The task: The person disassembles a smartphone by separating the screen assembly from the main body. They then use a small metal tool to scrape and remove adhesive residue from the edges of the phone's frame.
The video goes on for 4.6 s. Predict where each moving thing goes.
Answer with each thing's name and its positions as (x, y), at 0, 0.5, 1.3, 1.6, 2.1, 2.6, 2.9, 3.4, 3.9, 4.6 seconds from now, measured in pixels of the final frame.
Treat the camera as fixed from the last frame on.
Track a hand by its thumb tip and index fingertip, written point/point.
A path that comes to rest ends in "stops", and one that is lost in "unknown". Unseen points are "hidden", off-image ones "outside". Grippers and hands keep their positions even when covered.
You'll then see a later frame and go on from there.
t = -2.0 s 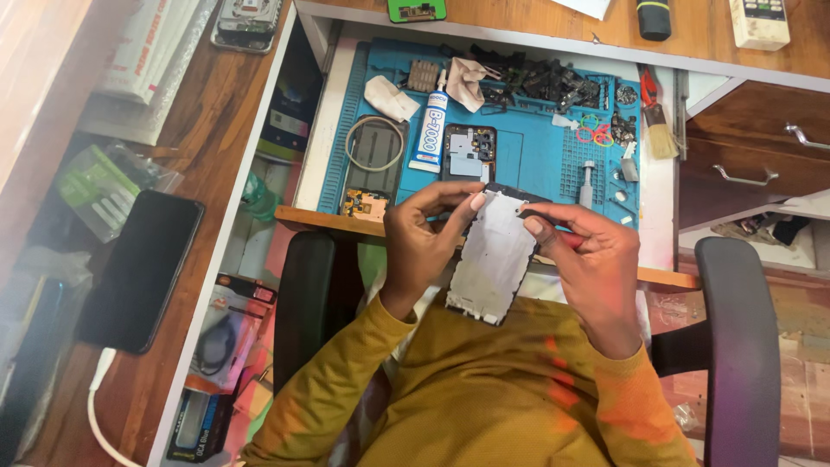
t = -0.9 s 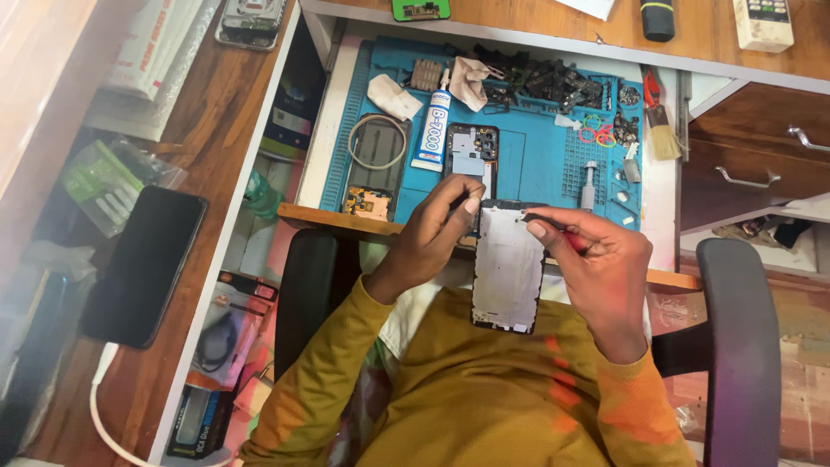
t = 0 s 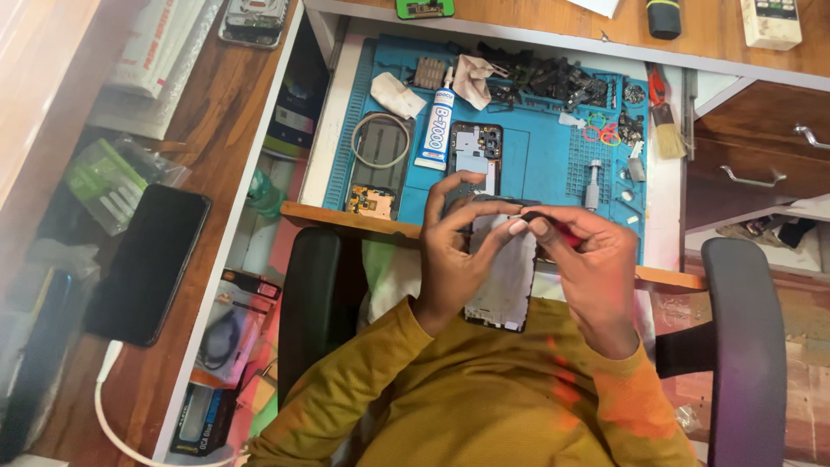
silver phone frame with black edges: (502, 265) (521, 249) (493, 264) (491, 266) (492, 265) (493, 264) (487, 264) (486, 263) stops
small metal scraping tool with red handle: (560, 230) (579, 206) (534, 212) (531, 212) (525, 214) (530, 211) (528, 212) stops
left hand: (520, 221)/(513, 205) (463, 204)/(477, 175) (469, 200)/(525, 179) (466, 198)/(521, 178) (469, 198)/(526, 176) (473, 201)/(519, 178) (470, 201)/(520, 175) (473, 203)/(513, 174) (473, 202)/(515, 173) (468, 205)/(509, 173)
right hand: (534, 224)/(530, 210) (567, 203)/(562, 191) (512, 204)/(517, 186) (500, 216)/(500, 196) (508, 211)/(512, 191) (508, 211)/(509, 190) (508, 206)/(514, 187) (495, 215)/(495, 196) (498, 212)/(499, 194) (494, 219)/(494, 200)

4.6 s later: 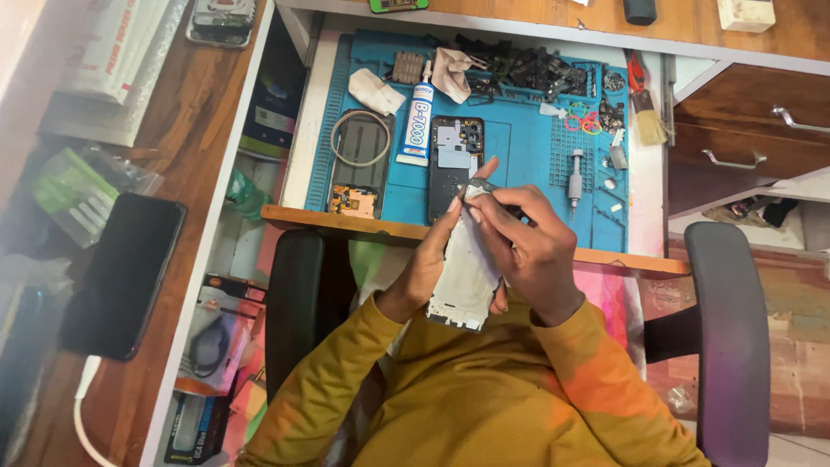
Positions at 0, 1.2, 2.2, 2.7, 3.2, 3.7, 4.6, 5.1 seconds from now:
small metal scraping tool with red handle: (508, 210) hidden (504, 212) (503, 214) (500, 220) (484, 233) (488, 240) (497, 222)
left hand: (452, 201)/(493, 167) (458, 199)/(498, 168) (451, 194)/(501, 161) (452, 195)/(501, 168) (451, 193)/(500, 164) (442, 190)/(486, 159) stops
right hand: (479, 214)/(478, 195) (491, 206)/(493, 186) (488, 211)/(489, 192) (487, 213)/(487, 193) (486, 218)/(484, 199) (471, 241)/(466, 223) (462, 244)/(458, 225) (473, 214)/(477, 192)

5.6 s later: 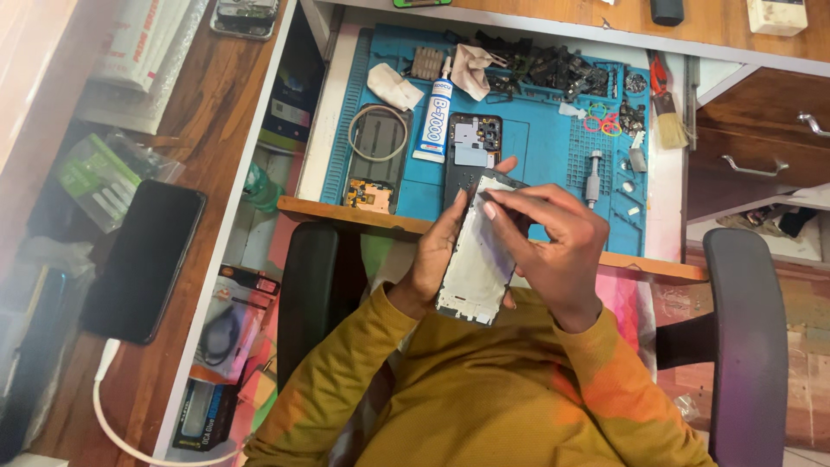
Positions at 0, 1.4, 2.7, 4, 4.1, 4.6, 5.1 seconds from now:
silver phone frame with black edges: (482, 248) (478, 253) (479, 248) (507, 242) (505, 233) (502, 233) (492, 225)
small metal scraping tool with red handle: (512, 214) hidden hidden (535, 207) hidden hidden hidden
left hand: (457, 186)/(510, 164) (462, 190)/(511, 167) (460, 187)/(511, 158) (491, 175)/(538, 151) (480, 172)/(529, 146) (485, 165)/(536, 141) (476, 164)/(526, 139)
right hand: (492, 209)/(497, 188) (489, 215)/(486, 193) (487, 219)/(485, 201) (517, 207)/(517, 184) (502, 231)/(492, 212) (506, 204)/(507, 182) (483, 227)/(479, 207)

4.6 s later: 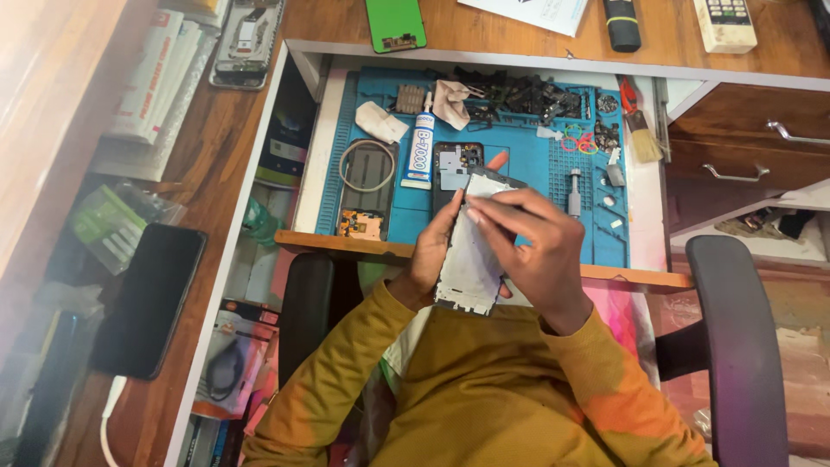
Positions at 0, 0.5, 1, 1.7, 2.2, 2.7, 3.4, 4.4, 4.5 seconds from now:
small metal scraping tool with red handle: hidden hidden (497, 213) (487, 224) (482, 225) (484, 240) (486, 229) hidden hidden
left hand: (456, 182)/(502, 156) (447, 181)/(492, 155) (451, 185)/(499, 163) (450, 185)/(497, 162) (444, 182)/(485, 165) (453, 198)/(488, 167) (448, 189)/(497, 170) (448, 191)/(487, 168) (449, 189)/(486, 167)
right hand: (477, 215)/(475, 195) (458, 239)/(451, 220) (475, 207)/(479, 188) (467, 225)/(468, 204) (461, 226)/(461, 207) (461, 234)/(458, 215) (467, 229)/(463, 211) (464, 232)/(458, 215) (465, 236)/(455, 219)

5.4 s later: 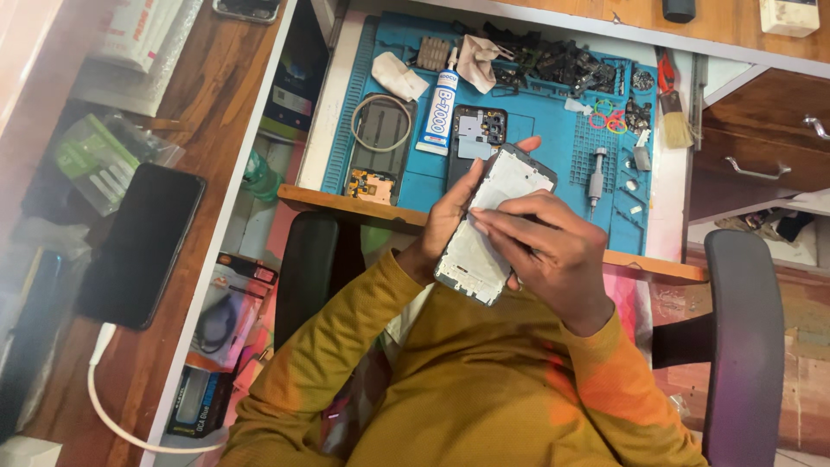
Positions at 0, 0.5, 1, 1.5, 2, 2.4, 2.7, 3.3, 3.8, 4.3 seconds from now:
left hand: (475, 155)/(533, 141) (477, 156)/(532, 146) (476, 156)/(534, 141) (475, 154)/(530, 137) (461, 150)/(513, 126) (465, 150)/(513, 124) (461, 154)/(513, 132) (469, 155)/(522, 137) (455, 152)/(506, 130) (462, 154)/(512, 133)
right hand: (487, 224)/(484, 206) (489, 229)/(480, 206) (477, 240)/(472, 220) (473, 241)/(470, 223) (465, 242)/(463, 223) (475, 215)/(480, 198) (473, 233)/(466, 215) (468, 246)/(465, 225) (462, 242)/(460, 223) (473, 223)/(477, 207)

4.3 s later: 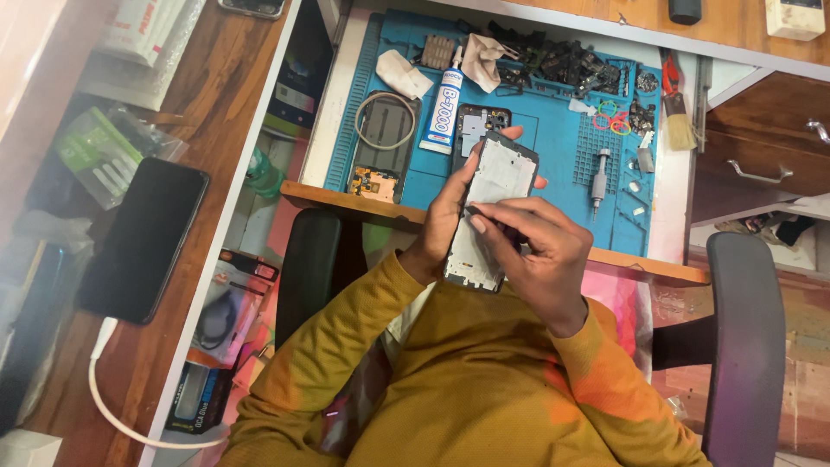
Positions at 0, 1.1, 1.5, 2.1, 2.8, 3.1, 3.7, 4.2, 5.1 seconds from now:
left hand: (468, 153)/(517, 132) (467, 150)/(515, 127) (466, 153)/(519, 135) (470, 150)/(515, 130) (462, 146)/(513, 128) (460, 147)/(510, 126) (462, 146)/(514, 127) (455, 140)/(505, 119) (457, 144)/(506, 122)

